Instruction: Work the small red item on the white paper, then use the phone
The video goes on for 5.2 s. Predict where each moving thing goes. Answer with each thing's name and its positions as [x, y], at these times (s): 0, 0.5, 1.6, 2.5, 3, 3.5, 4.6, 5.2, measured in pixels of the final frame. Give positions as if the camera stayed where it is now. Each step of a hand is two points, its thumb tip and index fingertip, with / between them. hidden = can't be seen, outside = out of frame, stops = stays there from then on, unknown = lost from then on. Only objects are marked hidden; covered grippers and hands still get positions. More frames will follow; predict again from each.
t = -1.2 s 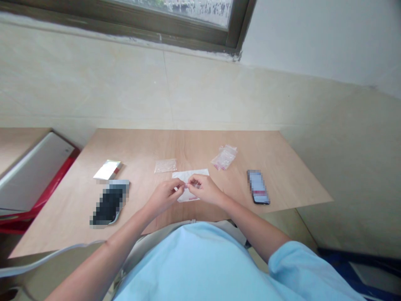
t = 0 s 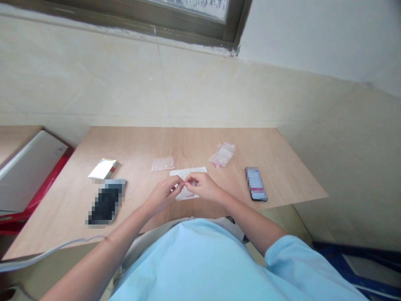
small clear zip bag with red pills: [185, 187] [184, 187] [183, 179] [220, 156] stops
small clear zip bag: [163, 164] [163, 164] [163, 164] [163, 164] [167, 162] [181, 170] hidden [176, 184]
left hand: [183, 185]/[183, 190] [181, 185]/[181, 190] [174, 177]/[175, 182] [171, 177]/[172, 177] [172, 169]/[171, 154] [182, 176]/[183, 167] [183, 202]/[187, 196] [178, 186]/[180, 182]
right hand: [186, 185]/[186, 187] [187, 185]/[186, 188] [189, 181]/[190, 180] [228, 156]/[227, 154] [195, 181]/[198, 185] [193, 181]/[189, 173] [182, 213]/[183, 209] [192, 178]/[190, 175]

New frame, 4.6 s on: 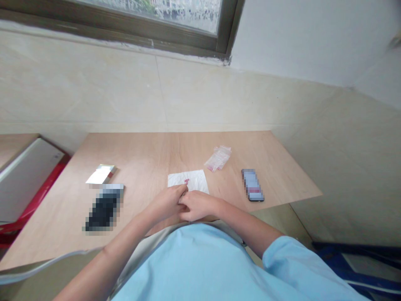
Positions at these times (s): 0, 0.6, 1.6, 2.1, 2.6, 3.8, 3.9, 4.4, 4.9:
left hand: [182, 205]/[186, 199] [177, 189]/[178, 185] [181, 186]/[180, 182] stops
right hand: [182, 215]/[182, 211] [191, 180]/[188, 178] [191, 179]/[187, 177] [191, 181]/[190, 179] [190, 179]/[193, 183] [194, 181]/[192, 181] [195, 181]/[194, 181] [195, 180]/[193, 181] [193, 180]/[189, 179]

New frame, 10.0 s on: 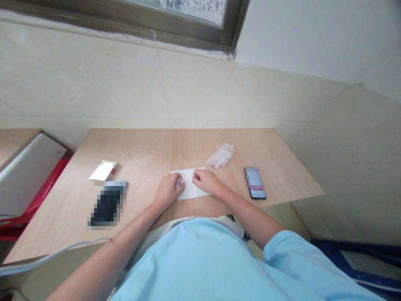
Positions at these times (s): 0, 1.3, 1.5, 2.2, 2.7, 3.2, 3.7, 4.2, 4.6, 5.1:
left hand: [183, 183]/[182, 180] [180, 177]/[185, 176] [180, 175]/[189, 173] [180, 176]/[184, 177] [184, 182]/[185, 182] [178, 175]/[178, 178] [180, 177]/[178, 181] [183, 182]/[182, 185] stops
right hand: [195, 179]/[196, 180] [188, 180]/[185, 179] [183, 186]/[179, 181] [183, 183]/[185, 186] [185, 181]/[186, 182] [186, 177]/[187, 179] [185, 178]/[187, 179] [184, 182]/[185, 182] stops

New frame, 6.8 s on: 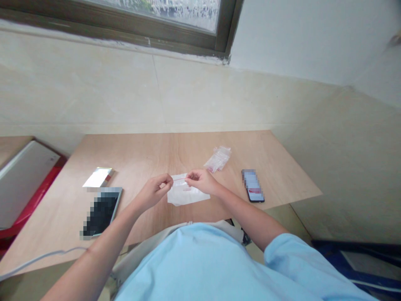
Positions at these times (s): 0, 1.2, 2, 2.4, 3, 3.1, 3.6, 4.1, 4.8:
small clear zip bag: [180, 183] [179, 186] [183, 183] [215, 163] stops
small red pills: [187, 189] [181, 193] [185, 194] [214, 172] hidden hidden hidden hidden hidden
left hand: [172, 183]/[171, 188] [175, 181]/[176, 181] [183, 192]/[181, 191] [180, 192]/[180, 189] [171, 197]/[179, 193] [169, 200]/[179, 196] [157, 211]/[164, 212] [150, 231]/[155, 229] [216, 292]/[222, 300]
right hand: [185, 181]/[186, 182] [182, 186]/[183, 186] [187, 180]/[188, 180] [217, 163]/[217, 166] [223, 165]/[223, 159] [224, 166]/[224, 159] [229, 176]/[222, 170] [250, 183]/[255, 174] [248, 197]/[256, 185]

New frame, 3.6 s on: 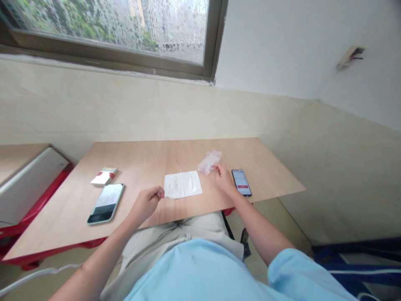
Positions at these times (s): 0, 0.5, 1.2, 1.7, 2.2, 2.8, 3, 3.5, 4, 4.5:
left hand: [155, 200]/[161, 200] [148, 213]/[152, 212] [198, 242]/[203, 248] unknown
right hand: [218, 172]/[212, 168] [238, 178]/[242, 171] [238, 192]/[244, 181] [237, 192]/[245, 182] [237, 192]/[245, 182] [237, 191]/[242, 182] stops

